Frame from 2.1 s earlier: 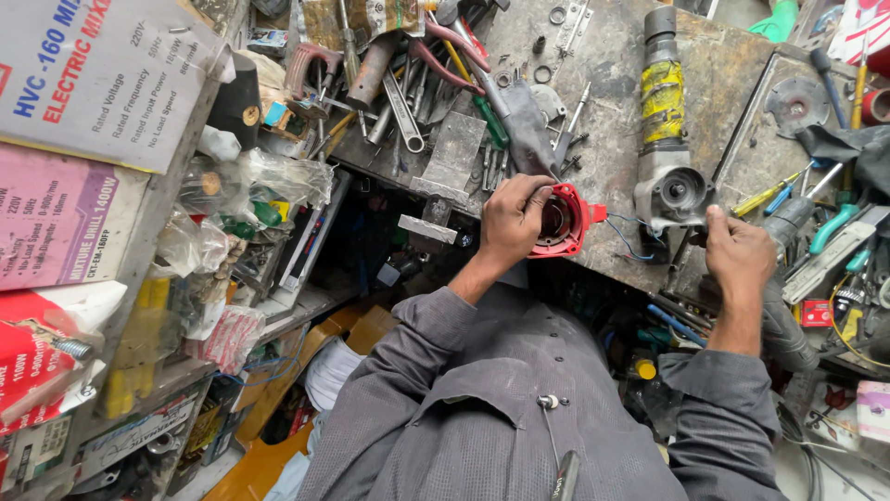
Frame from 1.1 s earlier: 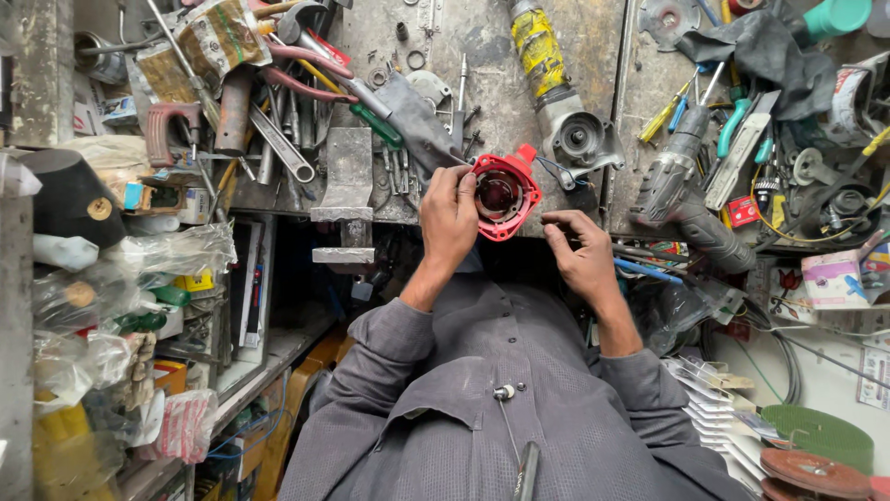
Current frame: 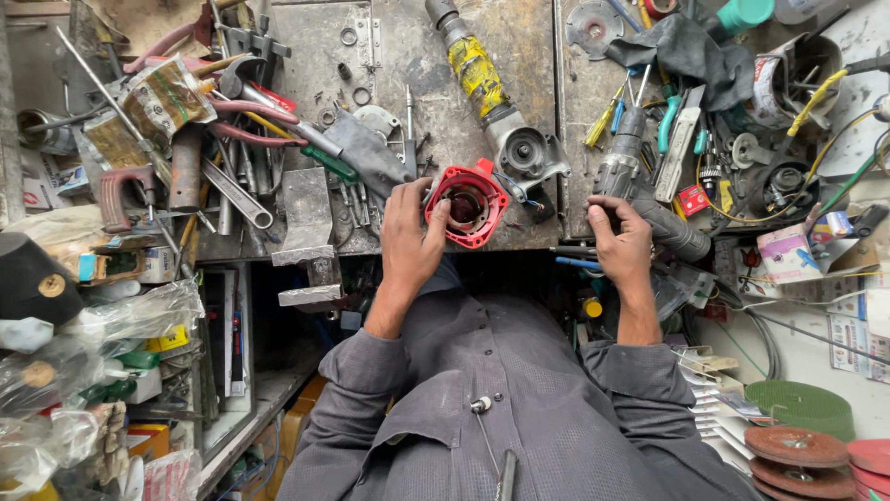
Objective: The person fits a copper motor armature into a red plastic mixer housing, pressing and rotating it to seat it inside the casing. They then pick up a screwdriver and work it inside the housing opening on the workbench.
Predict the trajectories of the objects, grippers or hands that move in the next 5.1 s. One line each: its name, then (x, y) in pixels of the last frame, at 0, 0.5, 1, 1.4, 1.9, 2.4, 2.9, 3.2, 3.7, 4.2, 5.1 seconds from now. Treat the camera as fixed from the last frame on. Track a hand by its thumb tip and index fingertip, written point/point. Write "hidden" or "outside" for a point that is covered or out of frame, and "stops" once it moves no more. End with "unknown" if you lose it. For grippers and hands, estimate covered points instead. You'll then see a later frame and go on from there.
thin screwdriver with red-tipped handle: hidden hidden hidden hidden hidden hidden hidden hidden (662, 168) (520, 227) (514, 256)
left hand: (444, 201)/(429, 180) (425, 241)/(414, 220) (500, 217)/(454, 157) (492, 210)/(453, 155) (490, 209)/(454, 155) unknown
right hand: (589, 200)/(587, 191) (631, 177)/(629, 169) (672, 132)/(669, 122) (787, 124)/(795, 110) (733, 116)/(737, 108) (719, 107)/(723, 107) (678, 72)/(691, 71) (669, 77)/(674, 74) (666, 147)/(673, 148) (509, 222)/(515, 215) (515, 256)/(514, 249)

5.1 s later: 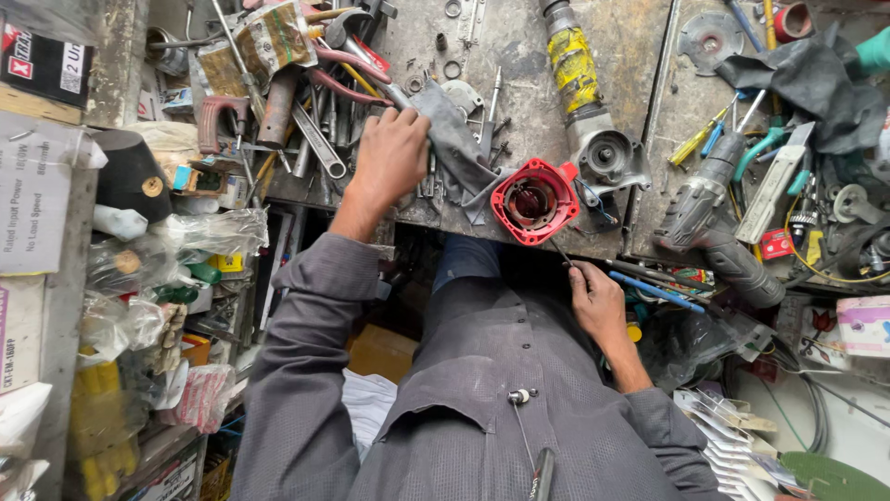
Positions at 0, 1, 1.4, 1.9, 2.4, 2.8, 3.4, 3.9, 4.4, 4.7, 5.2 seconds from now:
red plastic motor housing: (534, 202) (534, 202) (534, 202) (534, 202) (534, 202) (534, 202) (531, 191) (532, 191) (528, 199) (499, 182) (490, 166)
green-handled screwdriver with yellow shaft: (359, 81) (359, 81) (423, 107) (427, 127) (503, 169) (506, 176) (459, 129) (472, 127) (485, 146) (464, 139) (448, 113)
thin screwdriver with red-tipped handle: (567, 262) (564, 250) (566, 250) (566, 252) (571, 255) (567, 251) hidden hidden (567, 239) (559, 234) (568, 244)
left hand: (432, 140)/(426, 125) (435, 133)/(437, 120) (444, 134)/(452, 117) (432, 135)/(398, 103) (497, 172)/(477, 144) (502, 193)/(485, 159) (484, 206)/(458, 167) (476, 184)/(452, 144) (483, 154)/(461, 128) (462, 123)/(439, 101) (447, 69)/(425, 50)
right hand: (569, 261)/(568, 254) (561, 251)/(563, 243) (562, 252)/(564, 244) (561, 249)/(563, 244) (564, 253)/(567, 245) (562, 248)/(564, 242) (561, 246)/(557, 245) (562, 239)/(564, 230) (565, 240)/(567, 236) (564, 242)/(566, 237) (576, 253)/(576, 245)

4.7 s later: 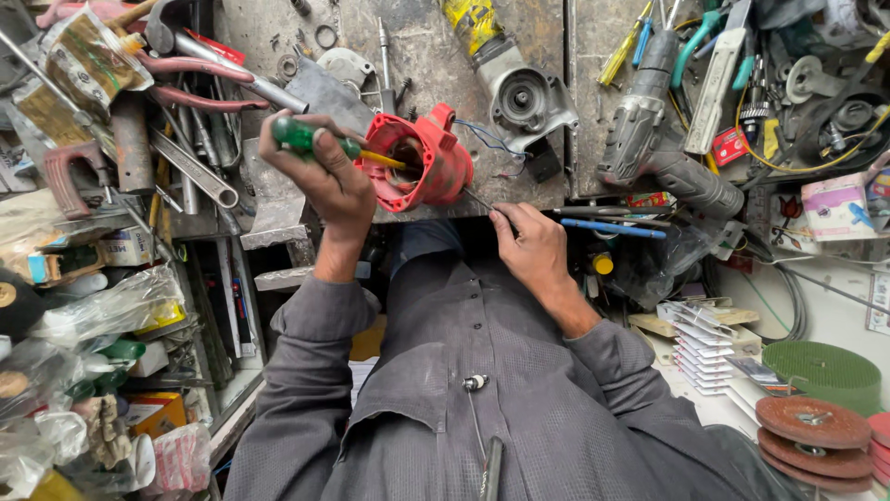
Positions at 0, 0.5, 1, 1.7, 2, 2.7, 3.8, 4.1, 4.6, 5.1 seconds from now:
red plastic motor housing: (414, 161) (401, 145) (400, 142) (445, 173) (462, 184) (472, 182) (449, 151) (449, 147) (411, 136) (457, 134)
green-handled screwdriver with yellow shaft: (338, 145) (316, 113) (314, 117) (391, 141) (394, 182) (294, 187) (390, 143) (298, 177) (303, 99) (376, 79)
thin screwdriver with red-tipped handle: (488, 207) (498, 218) (494, 204) (493, 212) (498, 210) (517, 217) (514, 211) (526, 219) (530, 232) (551, 214)
left hand: (323, 132)/(289, 111) (282, 69)/(249, 50) (274, 67)/(244, 52) (413, 128)/(382, 100) (423, 165)/(401, 151) (314, 194)/(248, 155) (478, 187)/(422, 132) (395, 159)/(382, 106) (355, 115)/(353, 77) (418, 213)/(386, 119)
right hand: (495, 215)/(497, 208) (509, 227)/(508, 217) (504, 216)/(505, 205) (492, 214)/(491, 203) (495, 211)/(495, 200) (501, 209)/(502, 201) (524, 222)/(524, 211) (531, 227)/(530, 215) (537, 241)/(535, 228) (546, 227)/(537, 221)

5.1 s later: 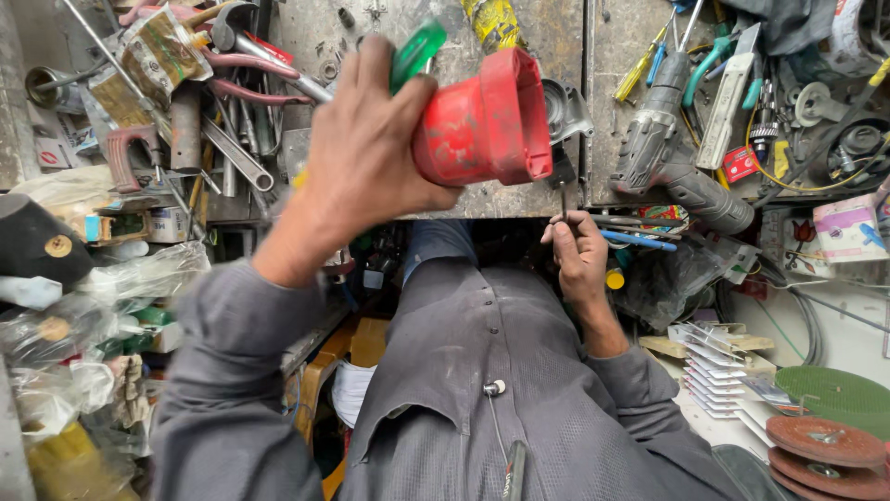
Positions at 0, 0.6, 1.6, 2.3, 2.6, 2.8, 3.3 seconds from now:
red plastic motor housing: (480, 122) (486, 173) (471, 163) stops
green-handled screwdriver with yellow shaft: (414, 58) (424, 151) (411, 146) (406, 159) (371, 175) (355, 190) (376, 152)
thin screwdriver with red-tipped handle: (563, 209) (522, 134) (517, 143) (518, 211) (514, 207) (514, 198) (517, 189)
left hand: (441, 185)/(420, 95) (490, 183)/(451, 142) (481, 181)/(438, 135) (466, 201)/(436, 144) (395, 215)/(409, 170) (377, 206)/(352, 160) (405, 160)/(300, 117)
right hand: (558, 220)/(550, 215) (500, 164)/(503, 135) (523, 165)/(523, 152) (522, 214)/(524, 206) (516, 208)/(517, 199) (510, 201)/(512, 191) (501, 184)/(508, 176)

